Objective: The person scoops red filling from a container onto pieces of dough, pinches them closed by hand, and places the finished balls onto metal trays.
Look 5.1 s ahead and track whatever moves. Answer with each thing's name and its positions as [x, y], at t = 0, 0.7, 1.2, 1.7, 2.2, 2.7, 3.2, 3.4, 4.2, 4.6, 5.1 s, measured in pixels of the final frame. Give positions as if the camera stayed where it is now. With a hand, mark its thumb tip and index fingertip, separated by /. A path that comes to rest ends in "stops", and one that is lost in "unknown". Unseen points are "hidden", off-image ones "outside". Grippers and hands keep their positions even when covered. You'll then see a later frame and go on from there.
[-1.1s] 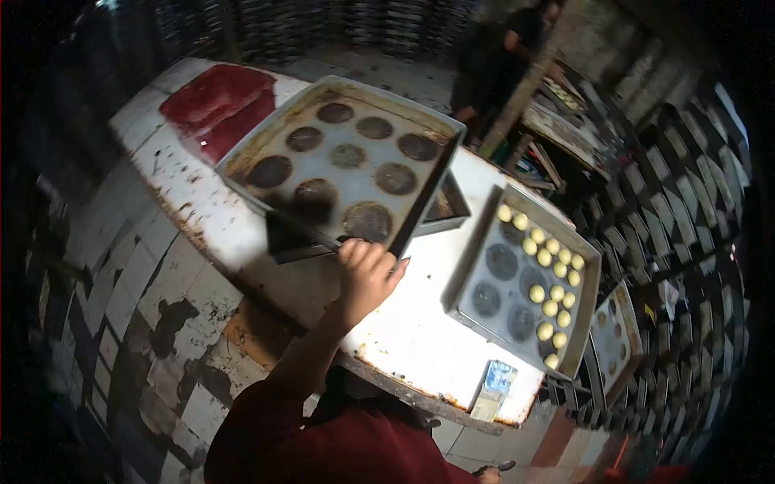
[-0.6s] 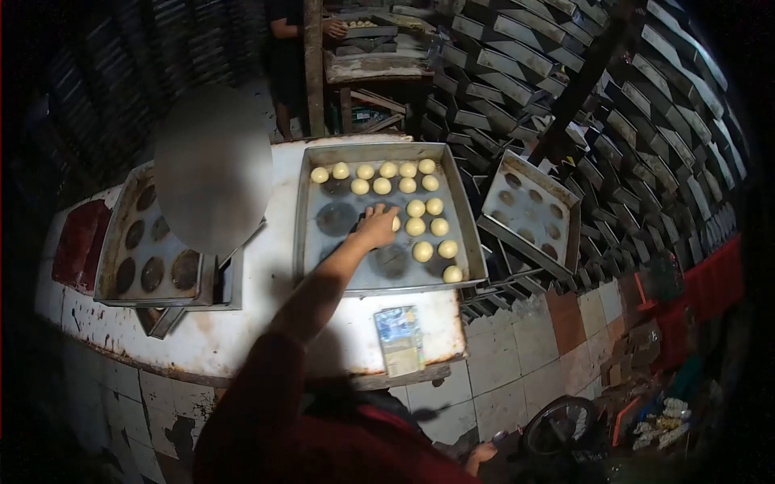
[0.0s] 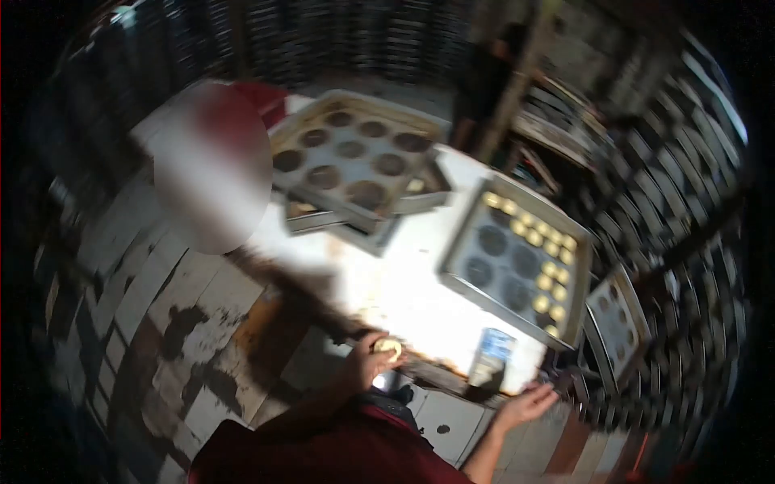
metal spoon: [557, 382] [172, 230] [209, 95] [217, 106] [225, 118] [213, 157] [250, 209] [252, 215] stops
pale yellow dough ball: [387, 350] [184, 288] [165, 211] [174, 159] [182, 145] [190, 131] [176, 175] [166, 221] [183, 292] [247, 352] [258, 344]
left hand: [392, 352]/[392, 335] [184, 292]/[190, 271] [162, 206]/[172, 208] [172, 157]/[180, 158] [178, 143]/[188, 143] [183, 128]/[193, 124] [167, 175]/[179, 165] [156, 217]/[170, 202] [171, 290]/[187, 277] [242, 350]/[247, 338] [251, 338]/[257, 322]
right hand: [547, 386]/[537, 387] [166, 234]/[161, 220] [207, 91]/[209, 88] [249, 148]/[247, 151] [206, 102]/[210, 105] [202, 144]/[199, 132] [235, 196]/[239, 190] [178, 201]/[182, 206] [180, 299]/[177, 287] [239, 374]/[237, 360] [254, 361]/[253, 349]

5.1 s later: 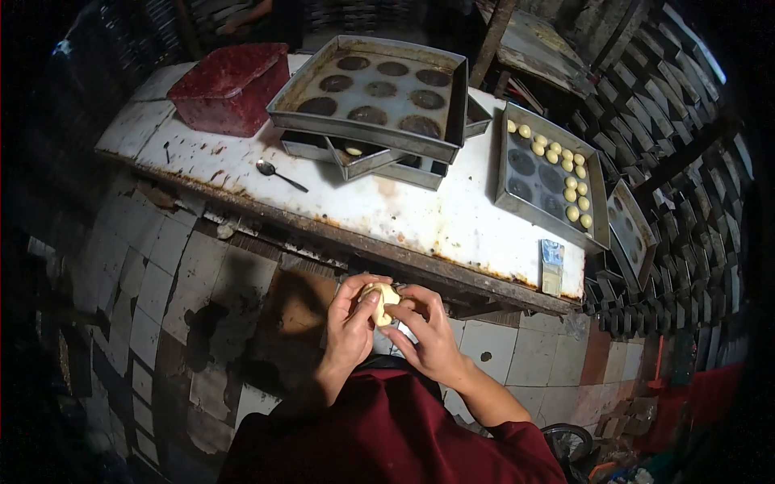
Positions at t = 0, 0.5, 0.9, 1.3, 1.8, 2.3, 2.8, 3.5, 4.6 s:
metal spoon: [280, 175] [280, 175] [280, 175] [280, 175] [280, 175] [280, 175] [280, 175] [280, 175] [261, 172]
pale yellow dough ball: [380, 302] [369, 235] [387, 226] [408, 219] [360, 177] [328, 87] [310, 109] stops
pale yellow dough ball: [538, 149] [538, 149] [538, 149] [538, 149] [538, 149] [538, 149] [538, 149] [539, 137] [222, 221]
left hand: [376, 297]/[376, 276] [360, 223]/[363, 213] [380, 208]/[379, 197] [414, 204]/[411, 193] [351, 168]/[354, 158] [270, 106]/[317, 109] [340, 181]/[359, 145] [400, 262]/[410, 258] [227, 219]/[219, 214]
right hand: [393, 321]/[395, 306] [367, 239]/[371, 225] [391, 227]/[395, 213] [430, 217]/[432, 205] [364, 170]/[364, 158] [304, 84]/[311, 63] [305, 99]/[308, 84] [525, 139]/[535, 136] [265, 179]/[264, 169]

